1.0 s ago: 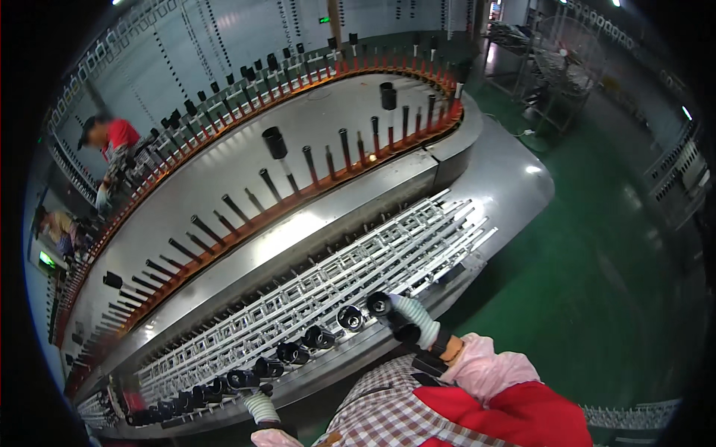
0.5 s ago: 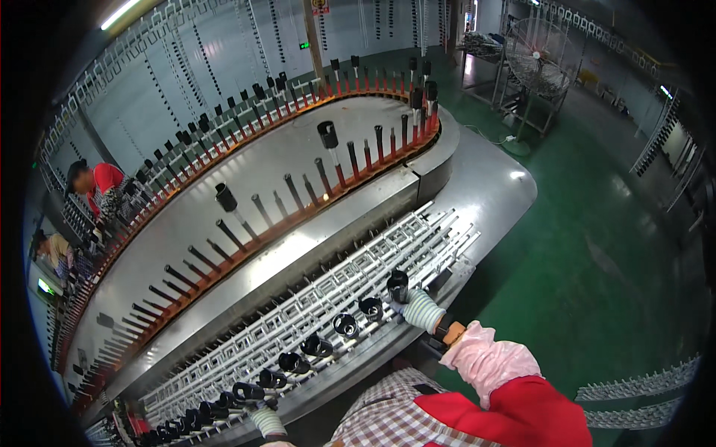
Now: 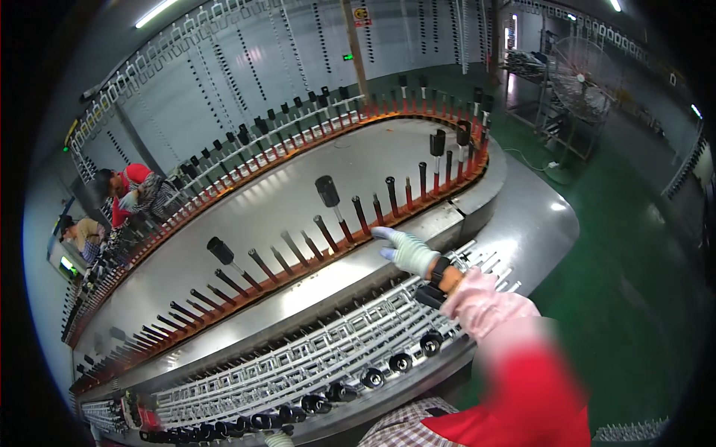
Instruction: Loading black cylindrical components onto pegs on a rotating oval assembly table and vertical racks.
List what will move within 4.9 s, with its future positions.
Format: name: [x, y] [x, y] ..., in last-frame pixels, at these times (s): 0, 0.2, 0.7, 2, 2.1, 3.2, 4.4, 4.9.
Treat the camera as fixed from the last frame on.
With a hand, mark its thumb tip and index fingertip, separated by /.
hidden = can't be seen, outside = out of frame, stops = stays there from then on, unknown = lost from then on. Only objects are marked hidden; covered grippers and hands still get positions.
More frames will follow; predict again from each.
long white peg rack with black cylinders: [336, 386] [344, 395] [340, 406] [359, 368] [361, 368] [400, 341] hidden hidden
black cylindrical component: [401, 362] [406, 376] [404, 390] [384, 355] [385, 356] [474, 302] hidden hidden
black cylindrical component: [431, 343] [435, 359] [437, 370] [416, 337] [416, 337] [504, 274] hidden hidden
black cylindrical component: [327, 190] [324, 192] [449, 141] [523, 297] [517, 293] [607, 280] hidden hidden
black cylindrical component: [463, 134] [463, 134] [463, 134] [443, 316] [444, 317] [530, 255] hidden hidden
left hand: [278, 421]/[283, 418] [281, 422]/[285, 420] [279, 417]/[284, 415] [269, 418]/[272, 413] [268, 418]/[270, 412] [244, 409]/[250, 404] unknown
right hand: [387, 250]/[381, 232] [331, 233]/[332, 214] [436, 174]/[434, 171] [474, 315]/[470, 306] [472, 315]/[469, 309] [537, 278]/[534, 270] unknown

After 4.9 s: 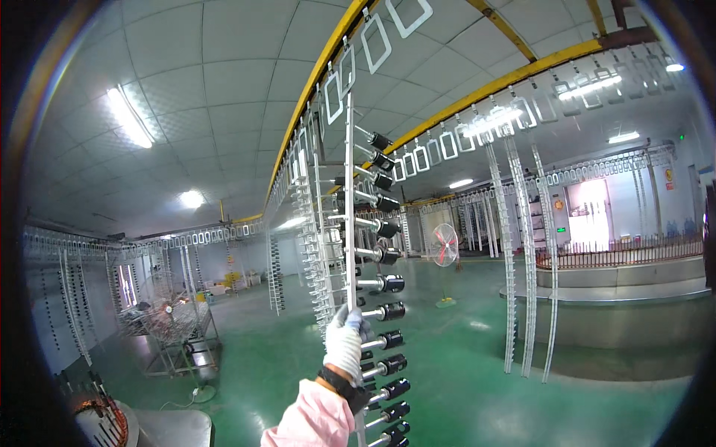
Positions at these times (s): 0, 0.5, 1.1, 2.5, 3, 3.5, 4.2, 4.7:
long white peg rack with black cylinders: [354, 318] [408, 356] [370, 436] stops
left hand: [356, 309]/[358, 305] [400, 381]/[383, 361] unknown

